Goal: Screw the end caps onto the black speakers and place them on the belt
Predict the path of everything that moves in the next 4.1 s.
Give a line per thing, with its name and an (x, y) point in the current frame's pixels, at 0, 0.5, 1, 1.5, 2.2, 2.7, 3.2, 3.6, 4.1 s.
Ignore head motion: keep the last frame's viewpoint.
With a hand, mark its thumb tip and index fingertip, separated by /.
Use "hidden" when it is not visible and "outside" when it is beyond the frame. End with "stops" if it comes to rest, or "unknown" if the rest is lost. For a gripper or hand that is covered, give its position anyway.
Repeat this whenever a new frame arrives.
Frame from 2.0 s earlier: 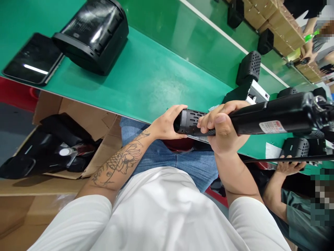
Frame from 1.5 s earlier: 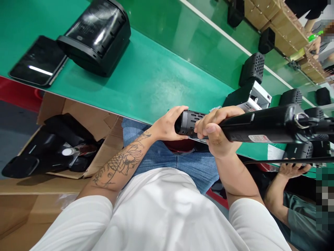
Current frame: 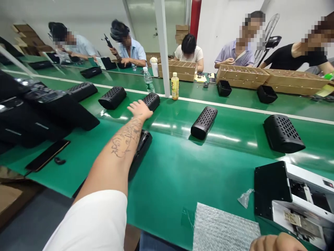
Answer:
black slotted speaker: (149, 103) (157, 105) (215, 231) outside outside outside outside outside outside
left hand: (158, 113)/(142, 102) (160, 104)/(149, 107) (181, 231)/(189, 189) outside/(209, 206) outside/(203, 203) outside/(204, 206) outside/(204, 210) outside/(206, 210) outside/(206, 206)

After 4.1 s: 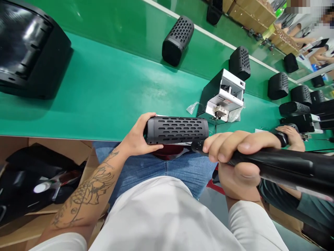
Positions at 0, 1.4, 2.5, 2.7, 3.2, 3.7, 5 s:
black electric screwdriver: (271, 166) (268, 132) (215, 155) (210, 140) (189, 132) (181, 142) (305, 150)
left hand: (162, 145)/(155, 115) (163, 147)/(156, 116) (165, 146)/(158, 115) (166, 146)/(159, 115) (167, 147)/(160, 114) (166, 144)/(159, 115) (177, 139)/(180, 114)
right hand: (235, 177)/(236, 157) (265, 124)/(264, 121) (153, 167)/(162, 144) (144, 167)/(162, 142) (136, 152)/(160, 138) (119, 192)/(155, 159) (263, 147)/(263, 142)

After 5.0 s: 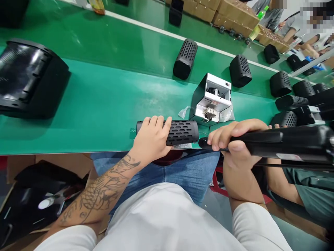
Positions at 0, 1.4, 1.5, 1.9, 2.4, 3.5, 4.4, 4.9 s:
black electric screwdriver: (269, 144) (253, 129) (267, 112) (247, 100) (222, 141) (249, 119) (238, 156) (179, 140)
left hand: (171, 143)/(171, 119) (170, 143)/(170, 119) (171, 143)/(170, 118) (159, 147)/(155, 116) (154, 148)/(146, 119) (155, 148)/(147, 121) (158, 149)/(150, 121) (160, 151)/(151, 122)
right hand: (232, 144)/(236, 139) (223, 125)/(231, 128) (242, 101)/(246, 105) (234, 91)/(237, 96) (187, 148)/(198, 141) (208, 120)/(214, 117) (212, 158)/(216, 143) (130, 154)/(147, 140)

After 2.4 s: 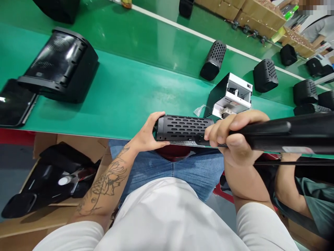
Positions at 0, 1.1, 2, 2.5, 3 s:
black electric screwdriver: (269, 136) (290, 119) (288, 150) (221, 131) (202, 128)
left hand: (169, 142)/(165, 113) (170, 142)/(164, 115) (172, 144)/(168, 115) (174, 145)/(170, 116) (175, 146)/(171, 119)
right hand: (230, 139)/(233, 135) (245, 117)/(244, 115) (263, 149)/(253, 139) (169, 140)/(178, 130) (153, 149)/(173, 140)

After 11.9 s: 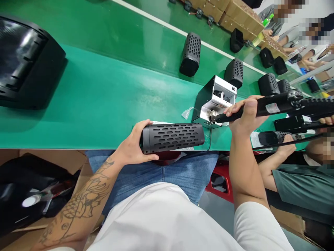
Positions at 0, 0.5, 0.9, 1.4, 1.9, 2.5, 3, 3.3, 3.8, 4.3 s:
black electric screwdriver: (258, 109) (264, 176) (242, 159) (232, 156) (238, 146) (256, 111) (203, 182) (182, 168) (173, 167) hidden
left hand: (158, 157)/(149, 121) (158, 153)/(151, 120) (159, 154)/(152, 120) (159, 154)/(153, 122) (158, 153)/(152, 123) (158, 152)/(152, 123) (161, 153)/(154, 122) (162, 153)/(155, 122) (163, 154)/(156, 122) (168, 160)/(147, 134)
right hand: (245, 96)/(245, 103) (313, 215)/(260, 164) (228, 171)/(213, 149) (198, 168)/(201, 151) (223, 154)/(214, 144) (258, 94)/(247, 104) (188, 194)/(175, 163) (153, 180)/(156, 156) (125, 199)/(149, 164) unknown

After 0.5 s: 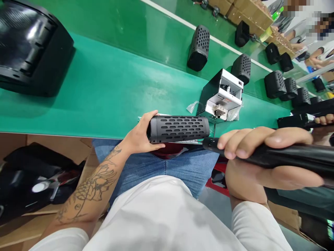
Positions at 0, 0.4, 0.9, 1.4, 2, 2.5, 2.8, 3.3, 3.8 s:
black electric screwdriver: (277, 156) (255, 141) (245, 139) (252, 129) (265, 103) (225, 151) (203, 141) (193, 141) hidden
left hand: (163, 145)/(157, 111) (164, 145)/(159, 112) (164, 145)/(160, 113) (163, 145)/(159, 114) (163, 143)/(159, 114) (166, 145)/(161, 113) (167, 144)/(161, 113) (168, 146)/(163, 113) (172, 151)/(154, 124)
right hand: (327, 184)/(273, 147) (241, 153)/(224, 135) (211, 149)/(210, 138) (238, 135)/(225, 130) (268, 86)/(256, 96) (210, 163)/(193, 140) (174, 153)/(173, 136) (146, 171)/(163, 145) unknown

